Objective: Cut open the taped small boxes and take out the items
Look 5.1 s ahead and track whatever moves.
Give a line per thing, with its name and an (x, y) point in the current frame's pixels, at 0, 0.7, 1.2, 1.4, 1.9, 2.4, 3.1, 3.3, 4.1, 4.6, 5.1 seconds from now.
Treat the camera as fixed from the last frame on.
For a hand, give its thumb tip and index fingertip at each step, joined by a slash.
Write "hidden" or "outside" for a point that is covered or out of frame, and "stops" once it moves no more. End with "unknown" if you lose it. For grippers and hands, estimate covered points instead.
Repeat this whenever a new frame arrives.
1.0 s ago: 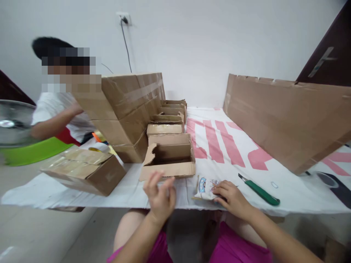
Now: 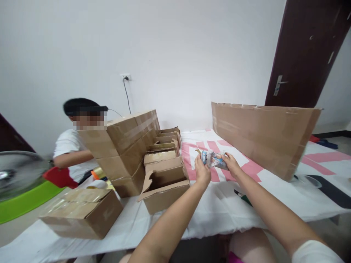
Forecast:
small cardboard box with torn flap: (165, 186) (165, 186) (165, 186) (161, 169) (164, 160) (163, 155) stops
colorful snack bag: (213, 159) (172, 202) (162, 202) (163, 197) (167, 182) (166, 170) (162, 172) stops
small box with shiny tape: (82, 212) (82, 212) (82, 212) (82, 212) (82, 212) (82, 212) (82, 212) (82, 212) (133, 209) (183, 194) (185, 194)
left hand: (206, 166)/(201, 153) (160, 207)/(148, 202) (160, 209)/(150, 196) (162, 203)/(155, 189) (167, 187)/(160, 175) (166, 175)/(157, 166) (169, 195)/(164, 187) (162, 210)/(162, 202) (133, 233)/(125, 222) (157, 209)/(154, 198) unknown
right hand: (221, 154)/(221, 153) (186, 205)/(184, 188) (187, 209)/(183, 203) (187, 210)/(183, 205) (187, 210)/(183, 206) (187, 209)/(184, 206) (187, 206)/(185, 208) (186, 206)/(185, 208) (191, 193)/(190, 194) (210, 182)/(202, 184) (210, 187)/(203, 187)

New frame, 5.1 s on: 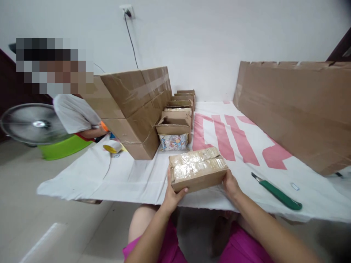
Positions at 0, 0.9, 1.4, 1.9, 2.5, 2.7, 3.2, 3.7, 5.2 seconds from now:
small box with shiny tape: (197, 169) (211, 185) stops
green utility knife: (278, 193) (247, 158) (193, 173) (204, 171) (208, 174) (213, 176) (213, 177) (222, 177) (222, 177)
right hand: (227, 168)/(217, 165) (251, 164)/(246, 152) (203, 172)/(190, 168) (213, 171)/(201, 166) (216, 175)/(202, 171) (223, 175)/(207, 172) (227, 174)/(210, 173) (234, 173)/(219, 173) (233, 178)/(220, 174)

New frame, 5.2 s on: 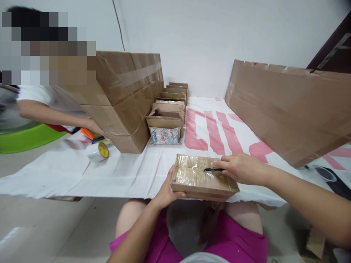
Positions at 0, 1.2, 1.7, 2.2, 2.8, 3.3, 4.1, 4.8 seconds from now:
small box with shiny tape: (204, 178) (205, 177) (205, 178) (206, 180) (209, 181) (210, 183) (211, 184) (208, 174)
green utility knife: (215, 169) (226, 164) (222, 165) (209, 165) (215, 174) (218, 177) (230, 165) (238, 158)
left hand: (185, 195)/(177, 163) (185, 182)/(178, 169) (176, 171)/(176, 172) (175, 176)/(178, 174) (177, 176)/(180, 174) (179, 175)/(182, 175) (179, 173)/(182, 174) (181, 174)/(184, 167)
right hand: (225, 170)/(213, 167) (233, 168)/(223, 160) (228, 168)/(218, 160) (220, 165)/(208, 161) (224, 171)/(213, 170) (232, 172)/(218, 174) unknown

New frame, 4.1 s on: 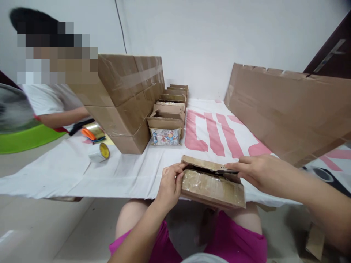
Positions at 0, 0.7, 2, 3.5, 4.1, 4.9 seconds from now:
small box with shiny tape: (212, 183) (209, 174) (204, 176) stops
green utility knife: (230, 165) (238, 158) (260, 184) stops
left hand: (181, 173)/(183, 174) (182, 174)/(185, 167) (182, 176)/(186, 169) stops

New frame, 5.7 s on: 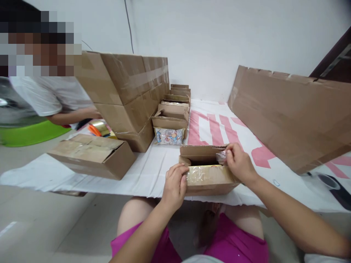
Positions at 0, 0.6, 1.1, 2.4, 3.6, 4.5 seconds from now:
small box with shiny tape: (208, 172) (211, 179) (211, 181) (209, 178) stops
left hand: (184, 176)/(190, 171) (183, 186)/(191, 181) (199, 200)/(197, 201) (203, 198)/(197, 198) (198, 191)/(202, 181) (198, 192)/(200, 184)
right hand: (228, 152)/(225, 151) (231, 161)/(222, 166) (244, 158)/(245, 161) (224, 165)/(221, 157) (208, 166)/(202, 164) (197, 162)/(194, 161)

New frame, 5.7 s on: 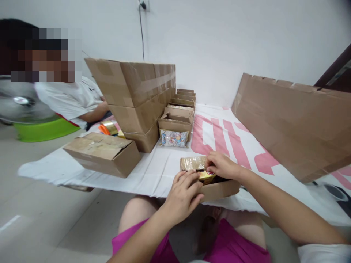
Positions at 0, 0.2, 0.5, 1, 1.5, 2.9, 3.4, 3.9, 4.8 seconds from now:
small box with shiny tape: (211, 181) (211, 181) (211, 181) (211, 180) (209, 180) (213, 186) (187, 164) (182, 159) (174, 152)
yellow snack box: (207, 176) (207, 176) (207, 176) (207, 176) (207, 176) (209, 176) (253, 144) (226, 176) (241, 142)
left hand: (201, 193)/(203, 187) (201, 192)/(203, 186) (201, 192)/(203, 186) (201, 192)/(203, 186) (173, 173)/(175, 166) (194, 196)/(182, 160) (178, 174)/(174, 165) unknown
right hand: (209, 168)/(207, 168) (209, 169)/(205, 165) (209, 167)/(207, 168) (210, 166)/(207, 165) (224, 189)/(226, 184) (220, 180)/(217, 167) (256, 159)/(266, 150) (227, 185)/(235, 168) (240, 151)/(240, 147)

